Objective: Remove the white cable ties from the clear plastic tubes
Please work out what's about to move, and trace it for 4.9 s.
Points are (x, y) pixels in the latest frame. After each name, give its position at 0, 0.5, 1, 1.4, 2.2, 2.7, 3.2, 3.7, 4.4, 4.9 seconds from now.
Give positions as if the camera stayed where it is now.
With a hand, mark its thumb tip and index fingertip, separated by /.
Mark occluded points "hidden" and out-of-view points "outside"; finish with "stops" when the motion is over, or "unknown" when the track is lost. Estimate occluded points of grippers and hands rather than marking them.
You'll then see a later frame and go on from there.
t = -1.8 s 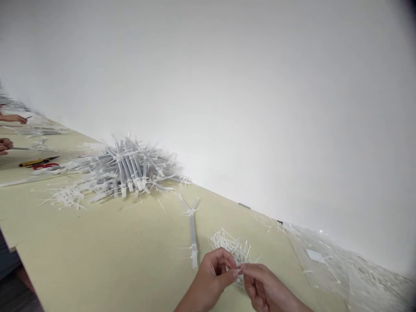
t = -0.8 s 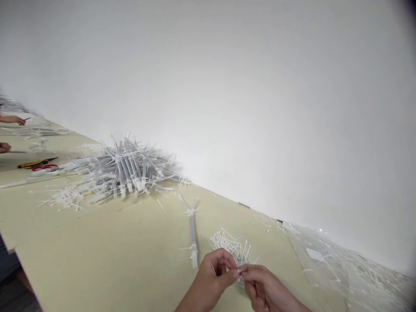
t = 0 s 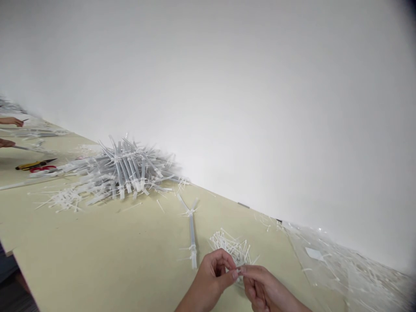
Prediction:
looped white cable tie: (239, 271) (239, 272) (237, 271) (237, 271) (234, 267) (229, 264) (224, 252) (212, 242) (205, 239) (202, 234)
left hand: (240, 274)/(234, 273) (242, 276)/(234, 273) (241, 276)/(235, 273) (240, 276)/(234, 272) (238, 273)/(232, 272) (234, 266)/(225, 269) (224, 250)/(219, 253) (213, 242)/(209, 241) (200, 237)/(198, 233) (200, 238)/(197, 232)
right hand: (240, 268)/(247, 286) (240, 274)/(242, 283) (242, 274)/(238, 276) (239, 272)/(239, 279) (236, 267)/(247, 281) (233, 266)/(241, 274) (228, 249)/(227, 261) (217, 234)/(216, 241) (175, 236)/(175, 226) (164, 239)/(164, 226)

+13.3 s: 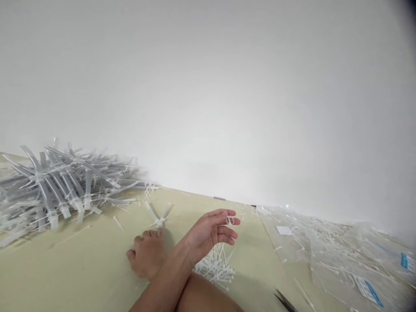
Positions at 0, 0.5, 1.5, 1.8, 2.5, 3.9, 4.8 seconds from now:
Y-shaped clear plastic tube assembly: (159, 225) (159, 225) (159, 225) (159, 225) (159, 225) hidden (201, 253)
looped white cable tie: (229, 220) (229, 249) (225, 242) (221, 235) (219, 232) (158, 229) (153, 226)
left hand: (229, 214)/(235, 215) (234, 232)/(237, 246) (226, 231)/(233, 237) (223, 221)/(228, 238) (225, 238)/(220, 227) (153, 228)/(155, 232) (152, 232)/(153, 239)

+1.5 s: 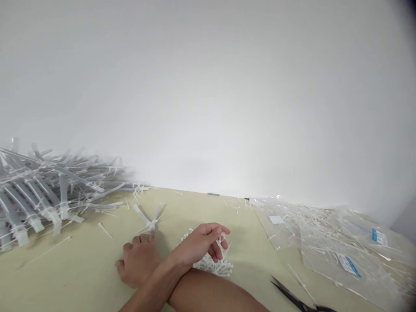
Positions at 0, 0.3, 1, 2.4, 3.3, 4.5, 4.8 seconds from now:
Y-shaped clear plastic tube assembly: (151, 228) (151, 228) (151, 228) hidden (198, 253) (268, 263) (206, 269)
looped white cable tie: (221, 238) (217, 232) (215, 229) (150, 233) (144, 231) (235, 233) (235, 233)
left hand: (223, 229)/(229, 234) (219, 220)/(225, 236) (222, 236)/(216, 226) (144, 235)/(146, 238) (143, 238)/(144, 246) (230, 246)/(235, 247) (208, 280)/(206, 241)

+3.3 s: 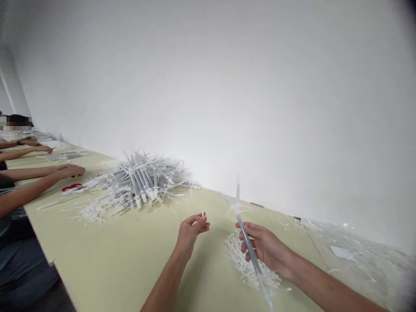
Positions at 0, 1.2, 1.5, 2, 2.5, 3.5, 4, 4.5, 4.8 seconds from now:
Y-shaped clear plastic tube assembly: (248, 244) (327, 280) (255, 260) (212, 239) (209, 247) (215, 247) (214, 243) (213, 242) (201, 239)
looped white cable tie: (202, 215) (283, 244) stops
left hand: (207, 217)/(207, 224) (282, 245)/(286, 251) (261, 265)/(256, 236) (211, 215)/(215, 218) (213, 218)/(215, 220) (215, 217)/(223, 228) (212, 223)/(218, 240) (210, 220)/(216, 230) (192, 213)/(198, 209)
right hand: (245, 225)/(237, 226) (325, 270)/(320, 275) (257, 240)/(258, 251) (227, 219)/(228, 219) (216, 216)/(217, 225) (223, 220)/(223, 227) (219, 226)/(219, 231) (219, 223)/(219, 223) (220, 254)/(218, 250)

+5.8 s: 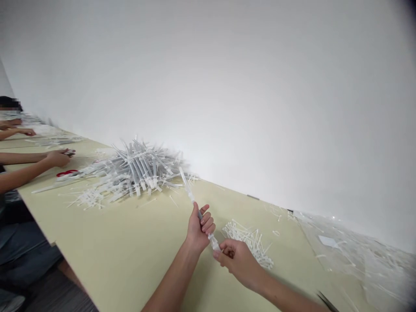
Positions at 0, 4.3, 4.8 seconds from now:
left hand: (197, 203)/(209, 207) (206, 212)/(208, 217) (208, 210)/(208, 217)

